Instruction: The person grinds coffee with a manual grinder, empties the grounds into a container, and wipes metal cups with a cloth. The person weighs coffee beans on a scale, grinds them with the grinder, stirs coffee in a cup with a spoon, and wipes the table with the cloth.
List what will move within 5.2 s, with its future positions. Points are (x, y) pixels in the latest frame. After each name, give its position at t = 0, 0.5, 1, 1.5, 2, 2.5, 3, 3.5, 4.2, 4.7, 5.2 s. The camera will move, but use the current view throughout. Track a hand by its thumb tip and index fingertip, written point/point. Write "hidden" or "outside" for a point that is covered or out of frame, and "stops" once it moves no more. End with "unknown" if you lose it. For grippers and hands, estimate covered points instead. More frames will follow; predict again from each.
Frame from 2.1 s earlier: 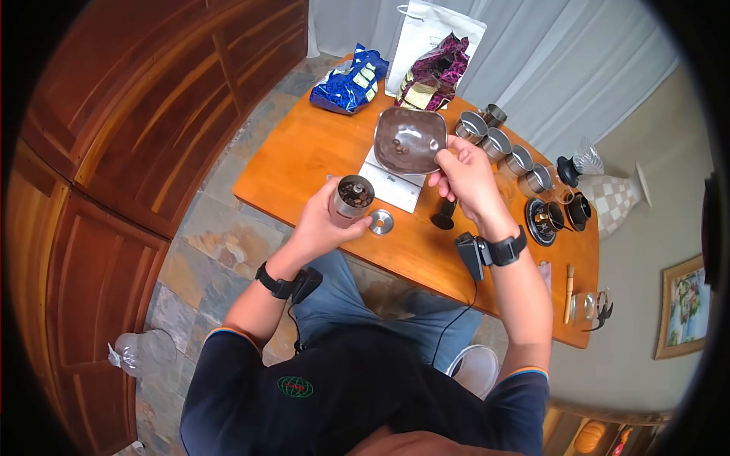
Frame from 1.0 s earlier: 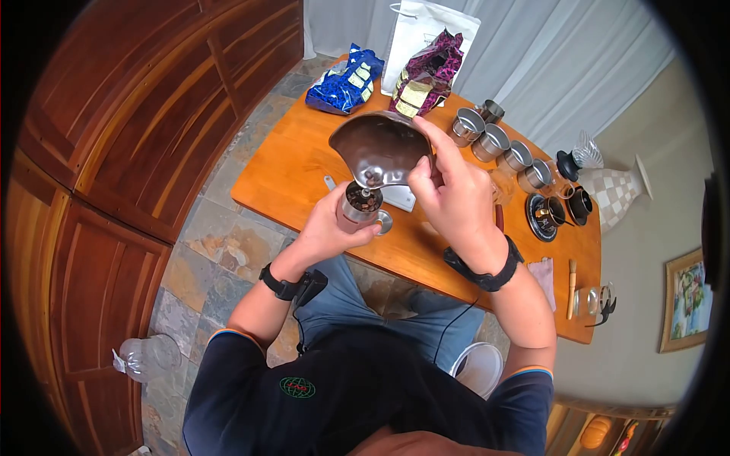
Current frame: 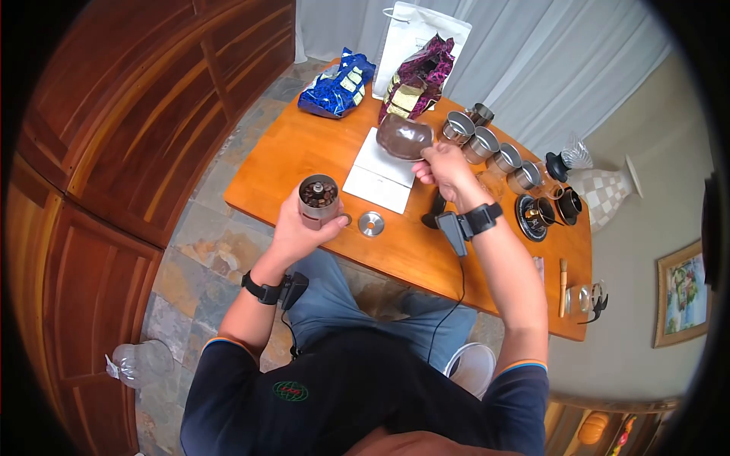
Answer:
manual coffee grinder body: (318, 203) (307, 202) (304, 199) (311, 199) (312, 198) (323, 204) (343, 221) (341, 228) (333, 226) (327, 223) (330, 218)
brown ceramic bean dish: (404, 137) (391, 146) stops
round steel grinder lid: (371, 223) (371, 223) (371, 223) (371, 223) (375, 224) (393, 211) (366, 207) (360, 216) (356, 211) stops
left hand: (346, 221)/(333, 192) (330, 217)/(321, 187) (330, 212)/(318, 189) (337, 212)/(326, 187) (337, 213)/(327, 188) (348, 220)/(337, 196) (366, 238)/(357, 200) (361, 244)/(357, 203) (354, 229)/(345, 200) (349, 225)/(336, 196) (350, 222)/(338, 196)
right hand: (422, 150)/(417, 152) (404, 155)/(400, 160) (407, 196)/(412, 191) (367, 242)/(378, 212) (371, 237)/(380, 212) (379, 224)/(389, 201) (357, 228)/(365, 176) (355, 232)/(351, 194) (337, 236)/(344, 190) (332, 229)/(342, 186) (338, 223)/(350, 183)

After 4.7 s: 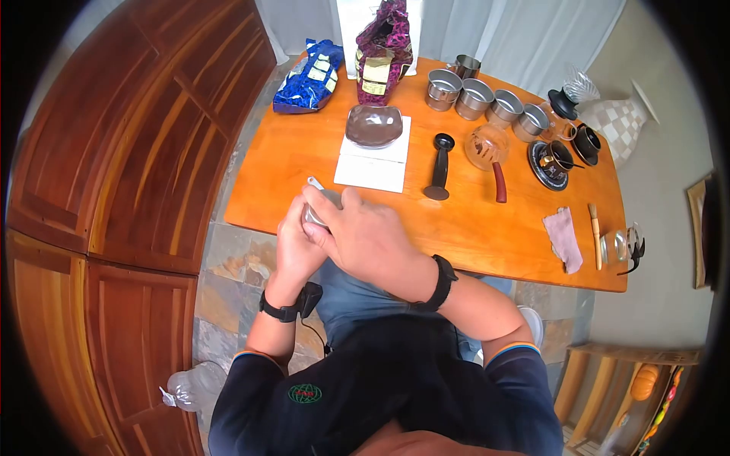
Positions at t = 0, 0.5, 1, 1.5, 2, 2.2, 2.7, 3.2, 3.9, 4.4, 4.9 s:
manual coffee grinder body: (316, 223) (319, 218) (282, 213) (301, 218) (375, 221) (393, 225) (397, 229) (397, 234) (388, 244) (388, 240) (404, 230)
round steel grinder lid: (321, 210) (322, 208) (270, 193) (296, 198) (381, 203) (399, 206) (407, 211) (411, 223) (403, 233) (400, 227) (411, 214)
metal crank handle with knob: (315, 184) (315, 184) (315, 184) (368, 203) (503, 223) (502, 232) (469, 252) (453, 269) (438, 282) (446, 282) (501, 244)
left hand: (339, 221)/(319, 195) (340, 217)/(321, 193) (305, 208)/(292, 199) (328, 218)/(311, 204) (402, 231)/(387, 203) (417, 235)/(403, 206) (422, 241)/(413, 208) (413, 245)/(406, 208) (408, 264)/(409, 223) (410, 260)/(409, 216) (429, 237)/(418, 206)
right hand: (313, 232)/(312, 187) (315, 226)/(320, 180) (344, 228)/(347, 208) (390, 230)/(389, 216) (470, 255)/(468, 239) (476, 277)/(466, 270) (460, 299)/(445, 294) (455, 316)/(440, 308) (454, 325)/(440, 319) (460, 322)/(445, 316) (487, 251)/(497, 237)

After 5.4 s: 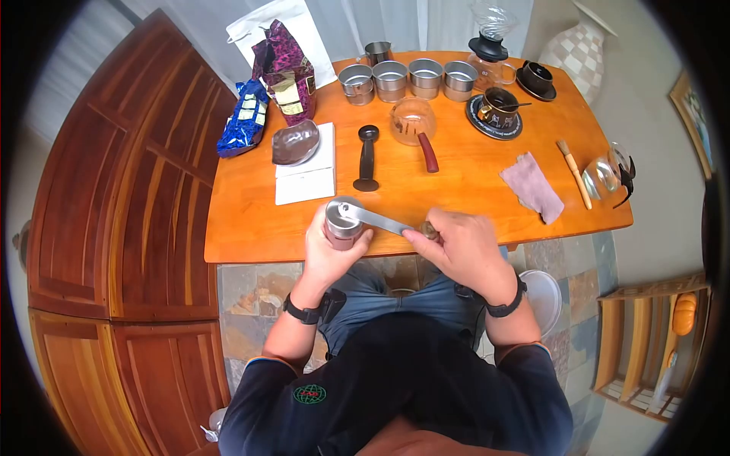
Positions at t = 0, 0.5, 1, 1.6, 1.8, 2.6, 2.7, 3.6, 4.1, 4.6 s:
manual coffee grinder body: (341, 230) (337, 230) (337, 233) (335, 233) (335, 233) (330, 242) (338, 248) (337, 247) (329, 227) (345, 238)
round steel grinder lid: (344, 213) (340, 213) (342, 219) (340, 218) (339, 217) (334, 229) (344, 237) (343, 235) (332, 211) (354, 223)
metal crank handle with knob: (383, 222) (371, 230) (360, 245) (351, 248) (350, 248) (366, 217) (374, 214) (369, 210) (356, 223) (347, 256)
left hand: (368, 232)/(349, 207) (362, 234)/(347, 208) (357, 240)/(345, 212) (357, 238)/(341, 211) (356, 236)/(340, 210) (352, 248)/(341, 221) (357, 255)/(348, 227) (357, 262)/(351, 242) (349, 236)/(340, 210) (369, 248)/(356, 218)
right hand: (407, 237)/(438, 236) (390, 264)/(422, 252) (379, 290)/(403, 268) (369, 300)/(391, 275) (364, 301)/(388, 277) (389, 211)/(418, 202) (390, 202)/(419, 193) (382, 190)/(409, 191) (383, 242)/(411, 235) (353, 316)/(373, 286)

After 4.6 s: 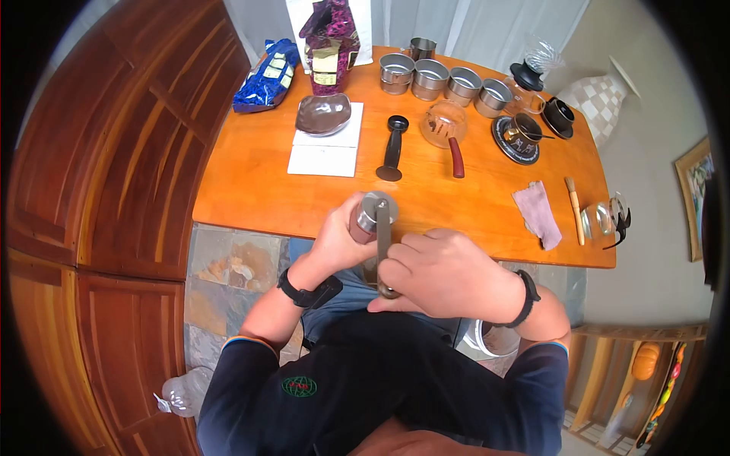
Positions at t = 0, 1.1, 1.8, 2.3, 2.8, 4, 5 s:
manual coffee grinder body: (365, 223) (381, 260) (343, 230) (341, 219) (356, 223) (375, 263) (337, 238)
round steel grinder lid: (379, 210) (389, 255) (343, 219) (346, 204) (366, 208) (381, 257) (337, 227)
metal crank handle with knob: (384, 243) (386, 216) (388, 204) (386, 223) (373, 239) (376, 230) (388, 224)
left hand: (389, 238)/(381, 204) (396, 276)/(401, 249) (366, 247)/(363, 220) (368, 230)/(358, 200) (382, 233)/(371, 200) (392, 272)/(393, 248) (362, 246)/(352, 217)
right hand: (379, 307)/(407, 278) (358, 186)/(381, 171) (420, 197)/(442, 196) (410, 253)/(442, 247) (359, 310)/(390, 283) (337, 206)/(360, 184) (420, 226)/(443, 223)

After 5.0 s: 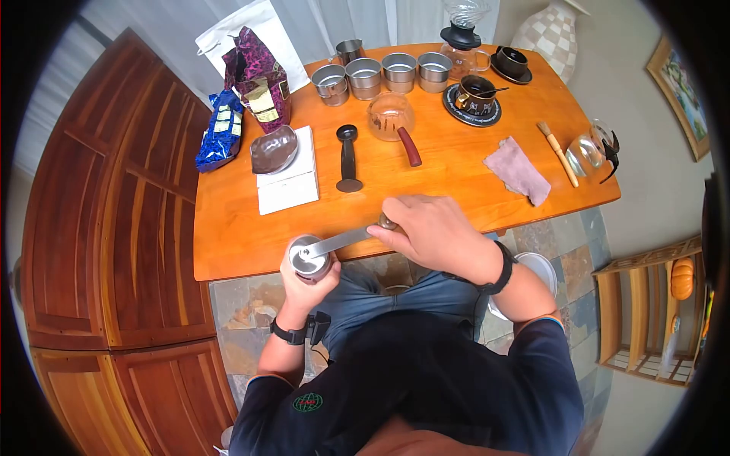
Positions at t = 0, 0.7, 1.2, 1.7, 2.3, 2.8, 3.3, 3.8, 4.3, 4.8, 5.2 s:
manual coffee grinder body: (311, 263) (307, 247) (312, 242) (333, 237) (348, 260) (341, 238) (325, 230) (322, 230) (325, 228) (319, 228) (318, 226)
round steel grinder lid: (308, 254) (304, 234) (312, 231) (337, 230) (350, 255) (342, 228) (325, 221) (320, 222) (325, 222) (319, 221) (319, 218)
metal crank handle with knob: (343, 239) (341, 250) (334, 258) (291, 303) (272, 222) (315, 213) (298, 202) (307, 193) (335, 195) (344, 219) (330, 241)
left hand: (337, 264)/(319, 241) (333, 245)/(320, 230) (340, 241)/(322, 226) (342, 273)/(326, 252) (371, 258)/(368, 242) (360, 251)/(354, 224) (353, 236)/(337, 207) (343, 239)/(336, 216) stops
right hand: (374, 232)/(399, 221) (366, 280)/(394, 262) (338, 312)/(360, 282) (295, 313)/(313, 284) (271, 240)/(288, 212) (276, 204)/(280, 186) (270, 193)/(270, 180) (291, 170)/(289, 159) (350, 173)/(353, 160) (387, 227)/(382, 206) (380, 271)/(361, 252)

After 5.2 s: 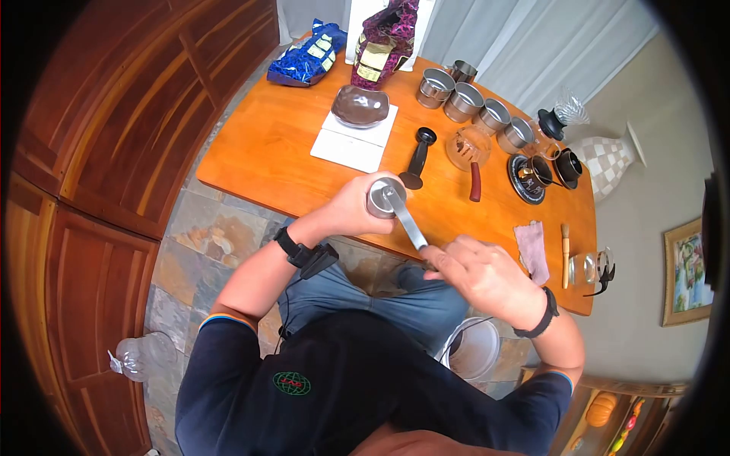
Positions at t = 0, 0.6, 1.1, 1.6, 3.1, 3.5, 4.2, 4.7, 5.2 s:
round steel grinder lid: (388, 194) (385, 193) (387, 193) (388, 194) (387, 196) (389, 195) (392, 190) (378, 175) (396, 192)
metal crank handle with knob: (407, 222) (371, 207) (300, 200) (366, 163) (425, 198) (421, 212) (374, 221) (342, 186) (315, 155)
left hand: (394, 224)/(401, 200) (395, 217)/(400, 193) (390, 223)/(397, 197) (393, 223)/(399, 196) (394, 226)/(403, 197) (393, 224)/(402, 199) (395, 223)/(400, 192) (387, 206)/(397, 192) (389, 215)/(397, 197)
right hand: (436, 272)/(433, 248) (346, 264)/(343, 250) (313, 210)/(311, 196) (341, 140)/(339, 122) (458, 213)/(463, 196) (456, 247)/(455, 225) (379, 280)/(363, 258) (328, 246)/(311, 223) (317, 161)/(318, 142)

